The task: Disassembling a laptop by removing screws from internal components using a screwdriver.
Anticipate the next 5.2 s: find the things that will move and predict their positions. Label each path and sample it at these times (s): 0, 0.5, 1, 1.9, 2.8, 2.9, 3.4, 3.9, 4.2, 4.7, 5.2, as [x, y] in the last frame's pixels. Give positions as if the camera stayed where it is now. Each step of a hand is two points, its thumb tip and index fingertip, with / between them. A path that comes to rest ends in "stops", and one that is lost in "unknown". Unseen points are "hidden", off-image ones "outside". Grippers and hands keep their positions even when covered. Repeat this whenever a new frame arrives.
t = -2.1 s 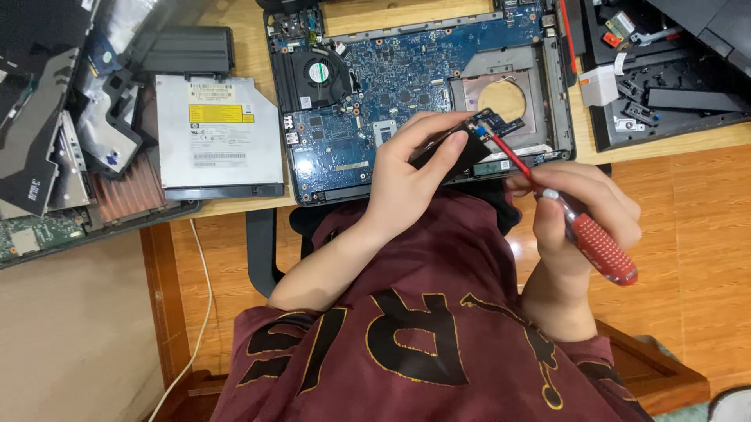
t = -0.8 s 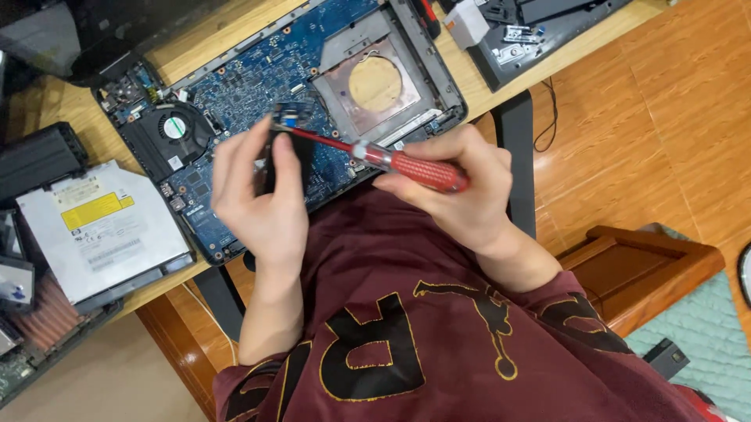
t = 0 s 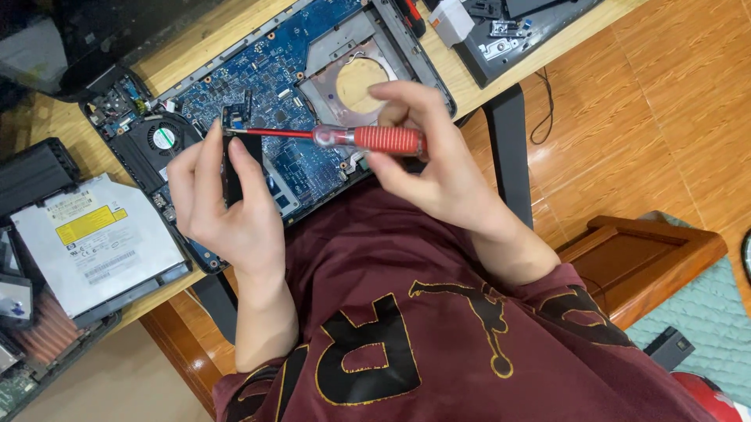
red-handled screwdriver: [343, 137] [343, 140] [337, 143] [351, 147] [349, 152] [350, 152] [351, 152] [345, 153] [346, 146] [344, 152] [340, 153]
small blue circuit board with black and silver card reader: [242, 143] [240, 144] [233, 146] [238, 140] [244, 131] [245, 126] stops
left hand: [234, 145]/[214, 123] [236, 146]/[215, 124] [229, 146]/[208, 123] [243, 145]/[221, 126] stops
right hand: [370, 159]/[383, 96] [386, 136]/[375, 98] [365, 161]/[372, 102] [356, 164]/[364, 142] [359, 163]/[357, 147] [362, 167]/[361, 151] [359, 172]/[361, 145] [347, 171]/[353, 143] [353, 165]/[357, 139] [351, 169]/[352, 140] [342, 171]/[346, 139]

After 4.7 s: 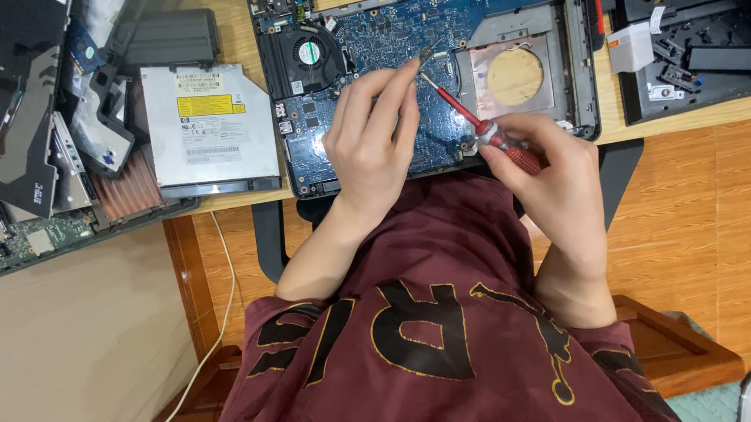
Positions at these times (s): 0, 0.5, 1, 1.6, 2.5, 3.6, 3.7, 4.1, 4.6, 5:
red-handled screwdriver: [486, 131] [489, 130] [491, 131] [491, 134] [493, 134] [530, 131] [532, 132] [536, 126] [533, 126] [509, 140]
small blue circuit board with black and silver card reader: [421, 63] [425, 63] [426, 64] [428, 65] [426, 69] [484, 115] [487, 115] [486, 115] [493, 115] [407, 94]
left hand: [412, 84]/[412, 61] [414, 82]/[415, 59] [417, 84]/[418, 61] [417, 86]/[418, 64] [417, 89]/[418, 67] [473, 138]/[481, 115] [474, 139]/[483, 116] [476, 144]/[485, 117] [474, 139]/[484, 115] [409, 97]/[404, 75]
right hand: [485, 150]/[500, 123] [482, 148]/[504, 118] [480, 150]/[501, 126] [491, 150]/[497, 123] [489, 147]/[494, 124] [495, 137]/[503, 131] [495, 137]/[502, 134] [496, 142]/[504, 143] [500, 140]/[501, 133] [503, 158]/[526, 124]

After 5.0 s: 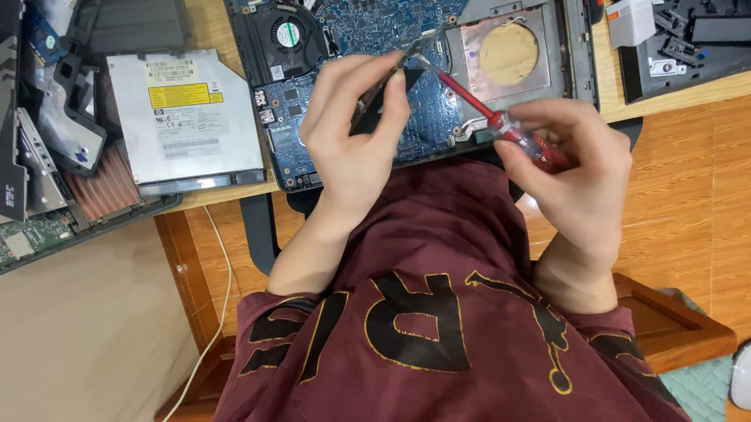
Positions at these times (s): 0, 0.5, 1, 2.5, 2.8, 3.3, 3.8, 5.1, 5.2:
red-handled screwdriver: [503, 124] [495, 130] [486, 131] [483, 126] [481, 126] [481, 125] [482, 125] [498, 124] [518, 120]
small blue circuit board with black and silver card reader: [395, 76] [396, 81] [404, 63] stops
right hand: [498, 144]/[522, 107] [494, 147]/[511, 121] [489, 145]/[490, 129] [484, 148]/[491, 130] [487, 146]/[487, 133] [484, 145]/[487, 117] [477, 149]/[496, 117] [489, 145]/[506, 119] [509, 139]/[525, 114]

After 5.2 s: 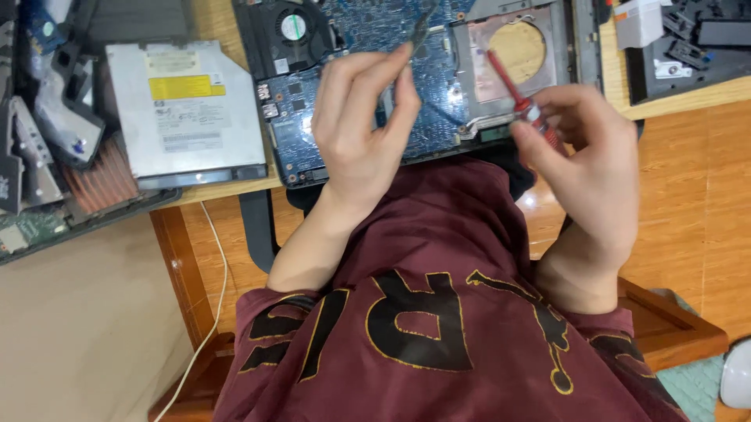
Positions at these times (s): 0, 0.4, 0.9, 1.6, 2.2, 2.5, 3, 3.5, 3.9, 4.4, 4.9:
red-handled screwdriver: [527, 111] [734, 86] outside [750, 70] outside outside outside outside outside [641, 119] [608, 107]
small blue circuit board with black and silver card reader: [413, 49] [405, 77] [409, 70] [409, 79] [412, 77] [412, 79] [415, 75] [419, 74] [422, 81] [469, 128] [464, 135]
left hand: [409, 69]/[404, 49] [413, 73]/[411, 53] [410, 72]/[410, 60] [415, 75]/[416, 56] [412, 77]/[412, 64] [412, 80]/[412, 65] [407, 77]/[407, 60] [414, 77]/[414, 60] [412, 76]/[409, 60] [460, 118]/[467, 99] [461, 124]/[462, 107]
right hand: [517, 131]/[535, 105] [716, 96]/[729, 93] [742, 80]/[750, 80] outside/[728, 93] outside outside outside outside outside [687, 125]/[658, 122] [650, 116]/[630, 111]

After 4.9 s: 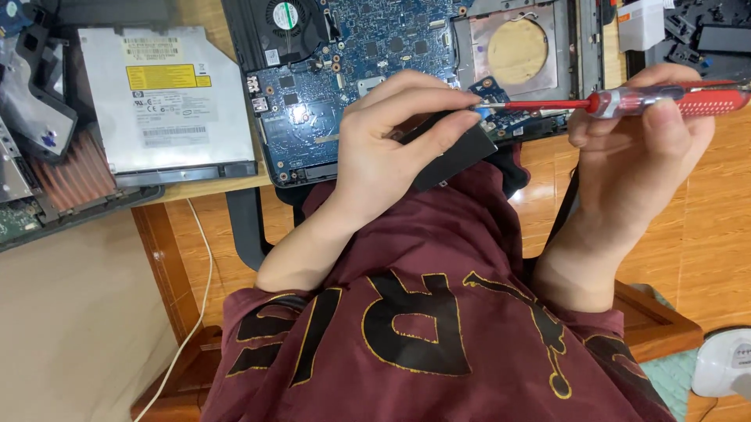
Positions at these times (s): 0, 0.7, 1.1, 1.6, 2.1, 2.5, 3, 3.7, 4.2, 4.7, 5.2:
red-handled screwdriver: [616, 103] [560, 174] [552, 145] [563, 146] [570, 138] [570, 145] [637, 132] [564, 125] [567, 121] [566, 117] [556, 103]
small blue circuit board with black and silver card reader: [469, 131] [492, 138] [493, 119] [496, 119] [491, 127] [491, 132] [486, 136] [469, 136] [469, 133] stops
left hand: [467, 119]/[469, 101] [480, 130]/[491, 116] [480, 146]/[501, 115] [498, 140]/[497, 117] [473, 157]/[505, 126] [476, 161]/[508, 131] [476, 129]/[469, 74] [456, 108]/[460, 95] [457, 104]/[460, 94] [455, 101]/[456, 99] [454, 103]/[457, 100]
right hand: [661, 115]/[638, 109] [519, 166]/[527, 149] [508, 139]/[522, 120] [514, 142]/[519, 129] [514, 146]/[519, 142] [513, 158]/[525, 154] [578, 133]/[581, 133] [509, 140]/[521, 134] [512, 137]/[527, 137] [519, 133]/[518, 136] [522, 126]/[525, 145]

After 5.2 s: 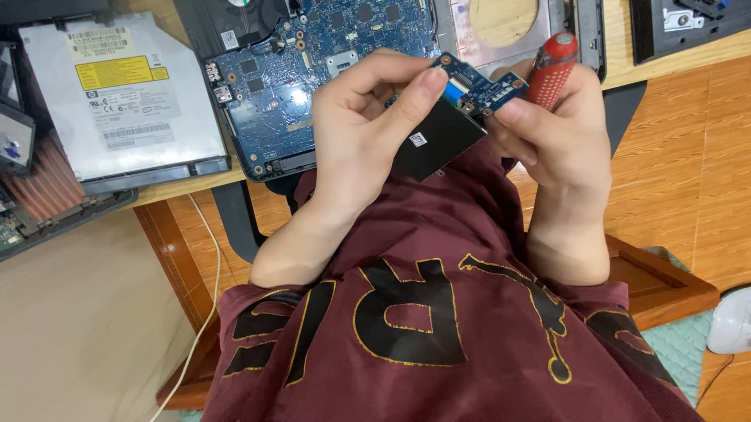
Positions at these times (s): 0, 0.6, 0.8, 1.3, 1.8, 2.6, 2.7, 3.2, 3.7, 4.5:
red-handled screwdriver: [548, 77] [552, 90] [562, 92] [580, 83] [581, 111] [588, 142] [590, 142] [605, 143] [603, 144] [614, 145]
small blue circuit board with black and silver card reader: [452, 113] [456, 122] [456, 119] [471, 109] [464, 117] [463, 126] [462, 127] [418, 164] [356, 160] [395, 188]
left hand: [433, 86]/[436, 82] [438, 93]/[444, 83] [437, 90]/[441, 89] [435, 93]/[448, 72] [436, 89]/[448, 77] [432, 98]/[443, 82] [431, 98]/[442, 82] [423, 136]/[438, 139] [315, 147]/[394, 141] [403, 169]/[440, 185]
right hand: [510, 106]/[516, 126] [506, 127]/[499, 124] [505, 122]/[507, 127] [527, 107]/[530, 111] [514, 126]/[520, 118] [525, 130]/[532, 122] [525, 125]/[532, 119] [537, 130]/[546, 122] [543, 128]/[555, 123] [547, 126]/[561, 127]

